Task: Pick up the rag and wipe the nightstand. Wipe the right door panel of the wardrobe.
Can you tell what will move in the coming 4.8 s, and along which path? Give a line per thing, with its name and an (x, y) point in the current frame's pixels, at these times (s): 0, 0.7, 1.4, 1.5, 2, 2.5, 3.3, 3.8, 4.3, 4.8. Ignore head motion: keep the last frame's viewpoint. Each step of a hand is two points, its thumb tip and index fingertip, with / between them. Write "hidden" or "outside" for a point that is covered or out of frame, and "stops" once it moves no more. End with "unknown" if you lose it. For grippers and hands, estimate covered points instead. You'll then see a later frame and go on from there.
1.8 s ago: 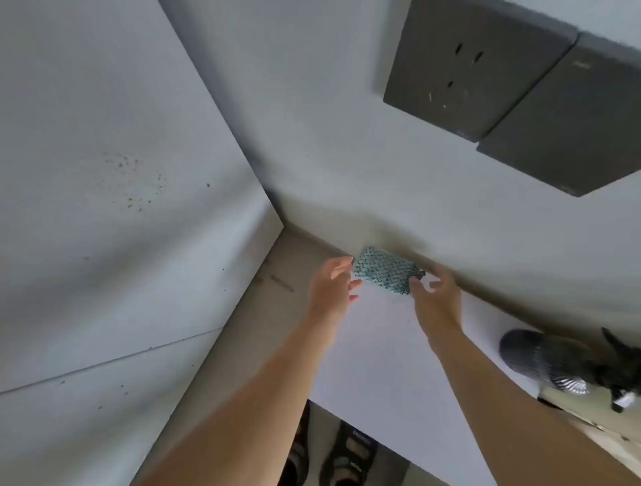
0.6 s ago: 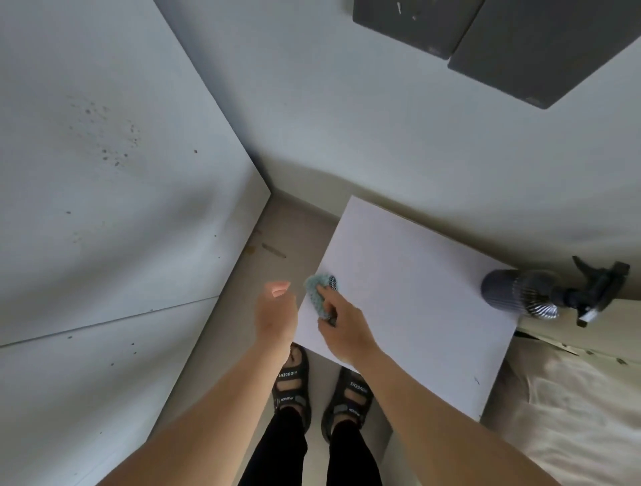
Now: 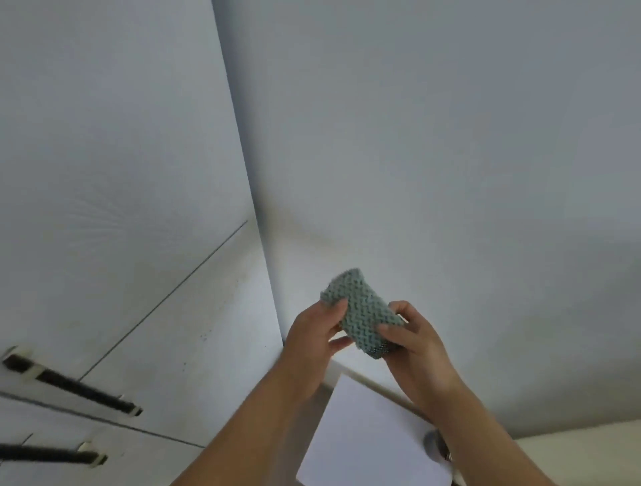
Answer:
teal knitted rag: (363, 313) (319, 316) (309, 429) (294, 444) (228, 484) (253, 462) (239, 349) (252, 378) (259, 390) (180, 328)
left hand: (348, 301)/(358, 300) (308, 302)/(310, 299) (295, 406)/(297, 377) (289, 429)/(276, 413) (195, 478)/(185, 457) (87, 388)/(110, 377) (118, 399)/(90, 373) (101, 396)/(86, 403) (116, 394)/(101, 384) (119, 381)/(88, 376)
right hand: (377, 331)/(386, 319) (319, 339)/(318, 317) (290, 387)/(287, 413) (275, 401)/(267, 423) (208, 477)/(207, 456) (240, 457)/(242, 435) (238, 347)/(229, 335) (246, 376)/(245, 377) (250, 390)/(251, 392) (179, 335)/(169, 332)

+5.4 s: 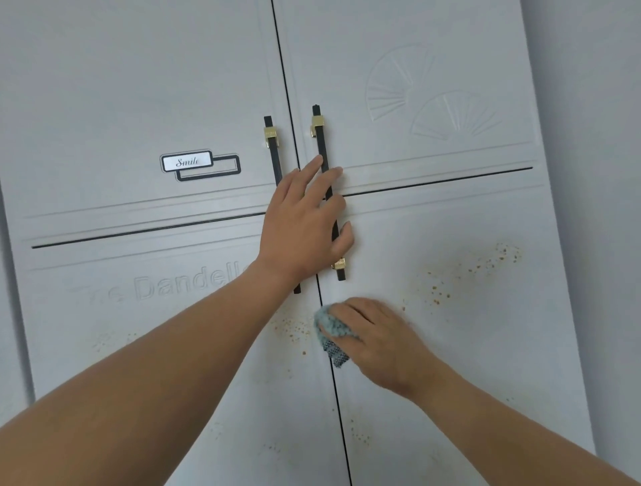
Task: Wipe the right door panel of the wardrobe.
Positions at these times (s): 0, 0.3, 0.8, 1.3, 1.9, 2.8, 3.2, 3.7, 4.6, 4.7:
teal knitted rag: (335, 334) (355, 328) (418, 246) (385, 294) (453, 260) (527, 241) (528, 249) (501, 266) (533, 261) (531, 262)
left hand: (341, 219)/(329, 211) (332, 205)/(328, 186) (276, 222)/(264, 178) (275, 224)/(263, 181) (275, 230)/(264, 190) stops
right hand: (343, 335)/(333, 319) (367, 329)/(348, 311) (418, 258)/(413, 237) (393, 299)/(383, 279) (461, 278)/(451, 254) (529, 266)/(522, 234) (534, 275)/(522, 240) (511, 287)/(501, 256) (515, 267)/(520, 251) (515, 267)/(524, 251)

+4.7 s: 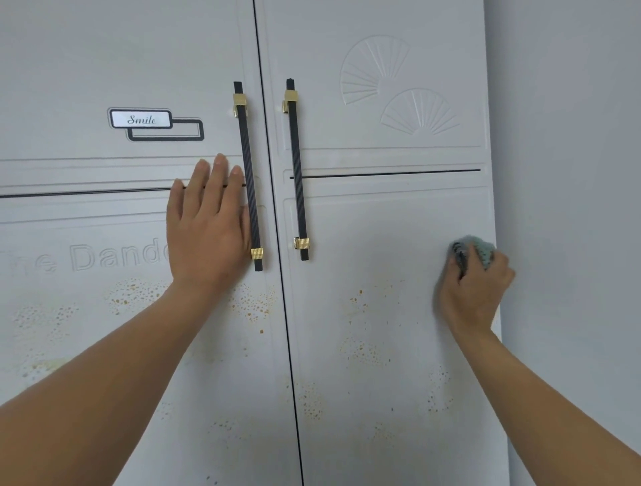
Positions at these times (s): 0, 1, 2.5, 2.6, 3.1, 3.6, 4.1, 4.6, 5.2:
teal knitted rag: (472, 253) (448, 272) (325, 338) (382, 302) (497, 292) (461, 294) (424, 301) (379, 330) (378, 336)
left hand: (239, 202)/(229, 165) (238, 202)/(230, 165) (237, 202)/(231, 169) (233, 215)/(222, 177) (246, 297)/(223, 259) stops
right hand: (458, 257)/(467, 244) (432, 277)/(439, 257) (331, 344)/(317, 321) (387, 314)/(378, 284) (484, 298)/(494, 284) (454, 309)/(461, 282) (424, 315)/(425, 290) (391, 343)/(380, 312) (380, 335)/(384, 311)

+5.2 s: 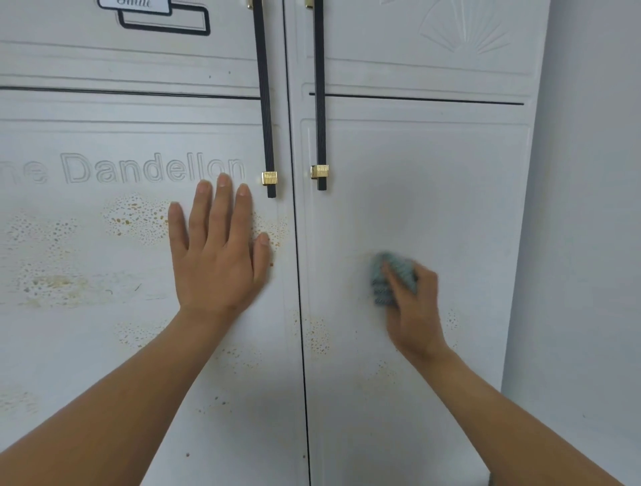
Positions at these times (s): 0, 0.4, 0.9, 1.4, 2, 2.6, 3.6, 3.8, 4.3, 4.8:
teal knitted rag: (392, 278) (356, 285) (353, 277) (335, 247) (320, 309) (322, 370) (496, 274) (474, 282) (434, 291) (404, 309)
left hand: (254, 230)/(233, 185) (253, 229)/(233, 185) (253, 229)/(232, 185) (253, 229)/(234, 185) (252, 230)/(233, 187) (251, 230)/(234, 188) (262, 263)/(247, 225) stops
right hand: (394, 277)/(400, 253) (360, 285)/(354, 262) (358, 280)/(349, 255) (343, 254)/(331, 228) (326, 314)/(314, 298) (334, 367)/(315, 354) (493, 295)/(494, 263) (470, 301)/(474, 269) (433, 307)/(435, 278) (406, 322)/(406, 292)

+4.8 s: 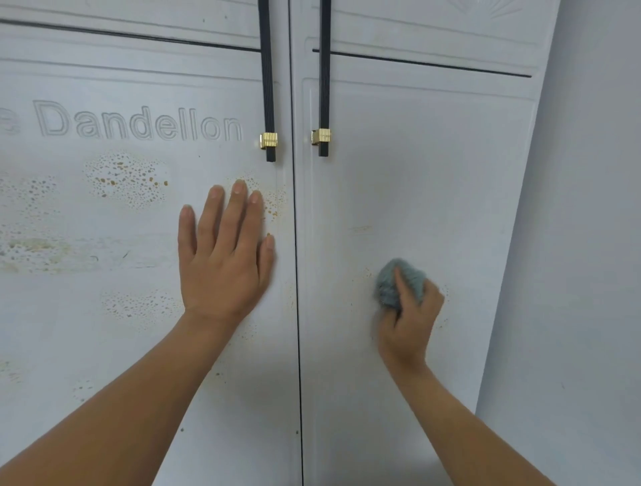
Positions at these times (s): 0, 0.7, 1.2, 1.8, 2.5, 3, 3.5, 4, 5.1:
teal knitted rag: (400, 284) (399, 290) (427, 267) (399, 251) (314, 362) (319, 381) (510, 298) (499, 289) (411, 324)
left hand: (257, 232)/(243, 193) (257, 232)/(244, 193) (257, 232)/(243, 194) (257, 233)/(244, 195) (256, 232)/(244, 195) (254, 236)/(244, 196) (265, 272)/(250, 235) stops
right hand: (401, 296)/(402, 267) (400, 301)/(401, 272) (414, 279)/(423, 252) (395, 273)/(394, 239) (313, 353)/(307, 344) (327, 372)/(314, 364) (501, 311)/(512, 289) (493, 305)/(500, 278) (409, 338)/(405, 311)

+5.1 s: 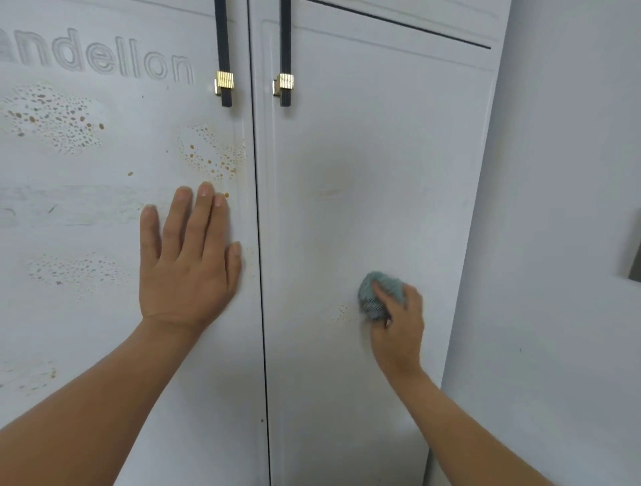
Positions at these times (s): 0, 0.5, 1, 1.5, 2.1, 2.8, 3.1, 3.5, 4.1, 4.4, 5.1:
teal knitted rag: (380, 295) (342, 328) (327, 357) (297, 360) (441, 290) (455, 292) (415, 309) (394, 324) (375, 329) (375, 326) (309, 347)
right hand: (377, 308)/(373, 283) (353, 330)/(337, 308) (338, 346)/(324, 340) (305, 351)/(293, 347) (434, 311)/(428, 285) (445, 308)/(452, 287) (417, 327)/(411, 304) (395, 341)/(391, 317) (376, 336)/(373, 317) (371, 341)/(372, 316) (311, 358)/(301, 338)

